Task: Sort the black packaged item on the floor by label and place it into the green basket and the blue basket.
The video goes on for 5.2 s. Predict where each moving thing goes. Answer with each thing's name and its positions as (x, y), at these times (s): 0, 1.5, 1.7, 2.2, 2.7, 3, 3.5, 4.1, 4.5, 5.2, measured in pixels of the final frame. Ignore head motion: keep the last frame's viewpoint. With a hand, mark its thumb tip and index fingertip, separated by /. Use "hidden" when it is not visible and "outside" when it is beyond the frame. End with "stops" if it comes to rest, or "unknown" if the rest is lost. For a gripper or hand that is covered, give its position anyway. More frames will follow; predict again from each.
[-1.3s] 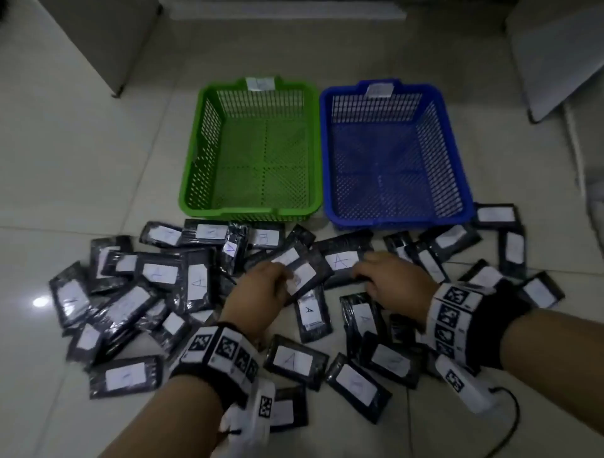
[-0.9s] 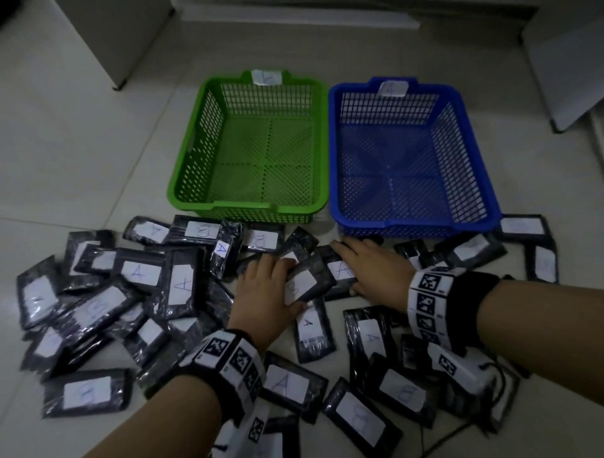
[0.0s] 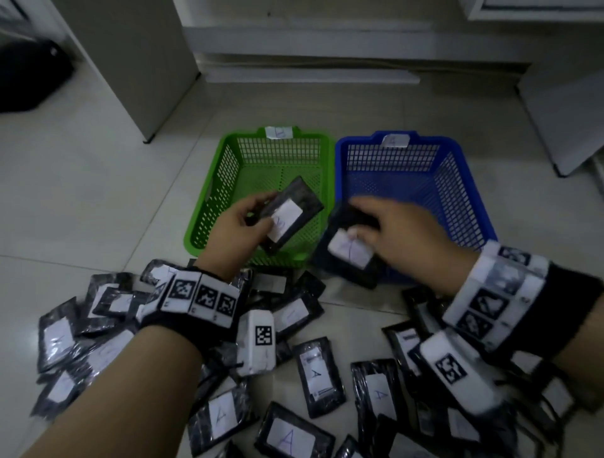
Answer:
black packet labeled B: (288, 215) (287, 247) (287, 247) (287, 247) (287, 247) (287, 247) hidden hidden hidden hidden
black packet labeled A: (350, 248) (376, 257) stops
black packet with white label: (293, 313) (285, 329) (290, 315) (297, 262) (309, 221) (289, 214) (280, 246) (285, 247) hidden hidden
black packet labeled B: hidden (271, 350) (272, 348) (265, 300) (273, 243) (242, 226) (233, 237) (226, 237) stops
small shiny black packet labeled A: (231, 294) (231, 294) (231, 294) (231, 294) (231, 294) (231, 294) (231, 294) (239, 298) (205, 263) (222, 224)
black packet labeled B: hidden hidden hidden (310, 308) (310, 308) (310, 308) (310, 308) (297, 312) (274, 261) (278, 241)
left hand: (270, 220)/(277, 195) (268, 355)/(261, 294) (271, 358)/(260, 289) (251, 294)/(240, 280) (259, 252)/(253, 237) (229, 228)/(225, 217) (219, 234)/(220, 234) (246, 315)/(229, 285) (216, 282)/(201, 249) (225, 243)/(213, 218)
right hand: (352, 222)/(347, 194) (309, 328)/(295, 301) (309, 321)/(307, 305) (311, 266)/(310, 254) (322, 231)/(315, 220) (310, 214)/(301, 200) (300, 238)/(299, 243) (312, 327)/(296, 303) (276, 266)/(266, 256) (295, 236)/(282, 229)

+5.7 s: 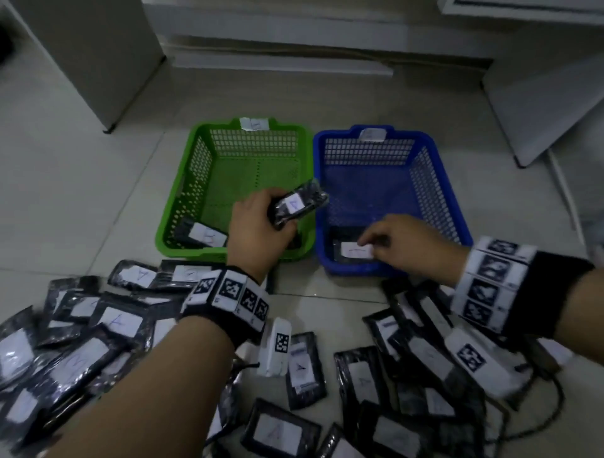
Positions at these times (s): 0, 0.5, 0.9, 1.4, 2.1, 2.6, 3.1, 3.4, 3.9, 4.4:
small shiny black packet labeled A: (297, 202) (375, 242) (372, 247) (372, 247) (372, 247) hidden hidden hidden hidden hidden
black packet labeled B: hidden hidden (420, 315) (408, 305) (363, 279) (264, 223) (271, 227) stops
black packet labeled A: (431, 312) (431, 312) (433, 314) (454, 315) (387, 227) (362, 248) (369, 249) stops
black packet with barcode label B: hidden (385, 329) (385, 329) (385, 329) (385, 329) (385, 329) (385, 329) (385, 329) (379, 323) (328, 277)
black packet labeled B: (429, 357) (429, 357) (429, 357) (429, 357) (429, 357) (429, 357) (429, 357) (429, 357) (417, 361) (373, 267)
left hand: (295, 224)/(287, 197) (366, 253)/(362, 232) (403, 292)/(397, 289) (408, 310)/(377, 282) (332, 264)/(326, 241) (249, 228)/(240, 212) (270, 239)/(260, 228) (366, 313)/(366, 299) (375, 335)/(363, 322) (310, 271)/(309, 269)
right hand: (369, 249)/(358, 243) (440, 293)/(428, 254) (440, 327)/(446, 305) (457, 322)/(459, 313) (403, 232)/(392, 217) (380, 238)/(367, 231) (375, 264)/(362, 259) (422, 312)/(414, 303) (420, 363)/(422, 347) (380, 261)/(380, 254)

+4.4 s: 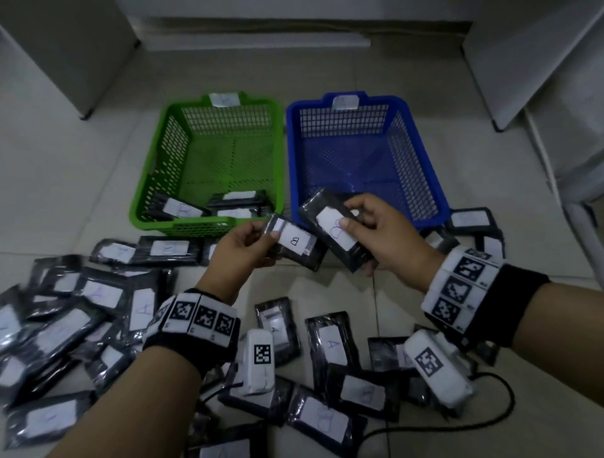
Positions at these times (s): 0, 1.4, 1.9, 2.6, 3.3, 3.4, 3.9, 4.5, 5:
black packet with barcode label B: (294, 240) (180, 209) stops
black packet labeled B: (335, 227) (221, 209) (221, 209) (221, 209) (221, 209) (221, 209) (221, 209) hidden hidden
black packet labeled B: (228, 251) (228, 251) (235, 271) (251, 194) (250, 205) stops
black packet with barcode label A: (277, 327) (271, 331) (274, 311) (337, 188) (343, 211) (343, 211) (343, 211) hidden hidden
black packet labeled A: (331, 344) (331, 344) (331, 344) (331, 344) (331, 344) (331, 344) (329, 345) (317, 216) (346, 200)
shiny black packet with small B label: (392, 353) (392, 353) (392, 353) (392, 353) (392, 353) (392, 353) (400, 349) (389, 222) (382, 196)
left hand: (277, 234)/(276, 233) (221, 275)/(213, 240) (235, 290)/(219, 259) (249, 220)/(229, 185) (301, 271)/(303, 255) (336, 320)/(332, 295) (333, 331)/(323, 316) (295, 204)/(290, 187) (327, 199)/(323, 186)
right hand: (340, 219)/(341, 213) (270, 352)/(258, 295) (271, 308)/(268, 286) (351, 184)/(353, 171) (382, 252)/(366, 240) (396, 295)/(380, 285) (402, 353)/(394, 330) (392, 209)/(394, 199) (389, 200)/(387, 179)

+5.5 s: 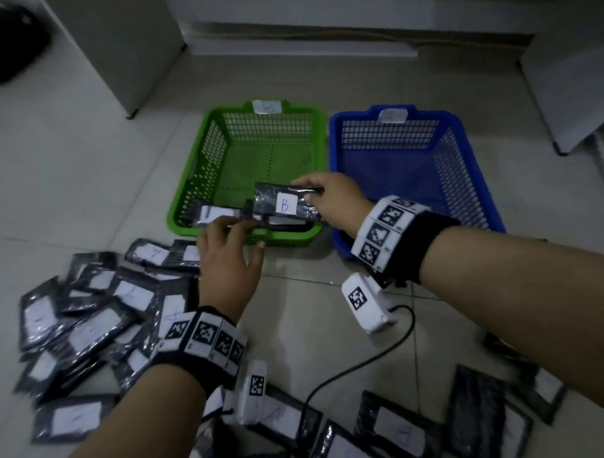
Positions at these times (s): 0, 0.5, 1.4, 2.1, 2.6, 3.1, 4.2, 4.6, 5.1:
shiny black packet with small B label: (286, 203) (277, 215) (277, 215) (277, 215) (277, 215) hidden hidden hidden hidden
black packet with white label: hidden hidden (491, 281) (470, 250) (456, 217) hidden (456, 231) stops
black packet with red B label: hidden hidden (529, 334) (521, 309) (506, 262) (413, 229) (278, 206) stops
black packet labeled B: (399, 429) (399, 429) (399, 429) (399, 429) (399, 429) (399, 429) (399, 429) (400, 418) (372, 252)
black packet labeled B: (476, 411) (476, 411) (476, 411) (476, 411) (476, 411) (476, 411) (476, 411) (466, 418) (451, 266)
left hand: (256, 247)/(251, 226) (301, 264)/(310, 247) (472, 311)/(459, 273) (443, 284)/(450, 223) (448, 232)/(441, 190) (308, 233)/(308, 215) (361, 373)/(365, 352) (391, 433)/(392, 391) (366, 256)/(359, 237)
right hand: (306, 198)/(290, 184) (376, 234)/(355, 224) (509, 352)/(526, 302) (519, 295)/(500, 281) (508, 252)/(507, 242) (424, 226)/(422, 205) (416, 345)/(402, 331) (464, 449)/(450, 367) (481, 282)/(483, 270)

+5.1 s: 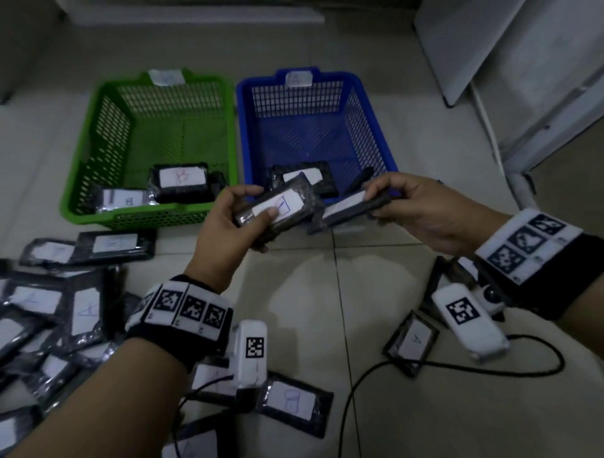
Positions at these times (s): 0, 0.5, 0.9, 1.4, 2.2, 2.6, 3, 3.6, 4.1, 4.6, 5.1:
black packet labeled B: (277, 207) (273, 171) (180, 134) (122, 177) hidden hidden hidden hidden hidden (133, 174) (133, 174)
black packet labeled B: (347, 208) (336, 179) (266, 137) (202, 152) (219, 157) (219, 157) (219, 157) (219, 157) (219, 157) hidden hidden
black packet labeled A: (412, 342) (412, 342) (412, 342) (412, 342) (412, 342) (412, 334) (380, 264) (343, 168) (336, 179) stops
black packet labeled B: (447, 294) (447, 294) (447, 294) (445, 294) (442, 293) (446, 290) (429, 287) (409, 231) (384, 182) (182, 131) (201, 155)
left hand: (272, 211)/(263, 194) (260, 189)/(246, 165) (170, 147)/(150, 139) (120, 190)/(110, 174) (385, 319)/(388, 290) (414, 358)/(414, 314) (383, 273)/(377, 254) (349, 174)/(337, 151) (305, 177)/(304, 166) (184, 247)/(189, 216) (246, 236)/(258, 225)
right hand: (372, 217)/(367, 204) (361, 189)/(354, 170) (281, 148)/(281, 132) (208, 156)/(208, 150) (436, 296)/(437, 273) (431, 317)/(445, 266) (422, 315)/(417, 282) (404, 224)/(408, 202) (373, 189)/(376, 162) (203, 133)/(195, 119) (321, 174)/(309, 165)

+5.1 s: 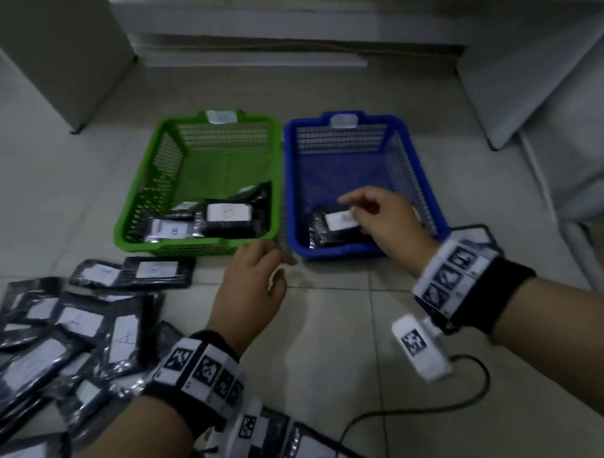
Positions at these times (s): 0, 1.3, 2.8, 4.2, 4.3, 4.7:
black packet labeled B: hidden (489, 291) (222, 178) (202, 196) stops
black packet labeled A: hidden (500, 338) (326, 199) stops
black packet labeled B: (471, 235) (471, 235) hidden (384, 327) (365, 331) (339, 319)
black packet labeled B: hidden hidden hidden outside outside (311, 430)
left hand: (286, 276)/(298, 265) (475, 289)/(470, 287) (220, 191)/(214, 178) (336, 379)/(337, 362) (328, 452)/(326, 403) (296, 446)/(294, 412)
right hand: (364, 218)/(353, 207) (503, 343)/(514, 337) (351, 195)/(338, 193) (381, 335)/(385, 317) (365, 340)/(368, 320) (341, 326)/(342, 305)

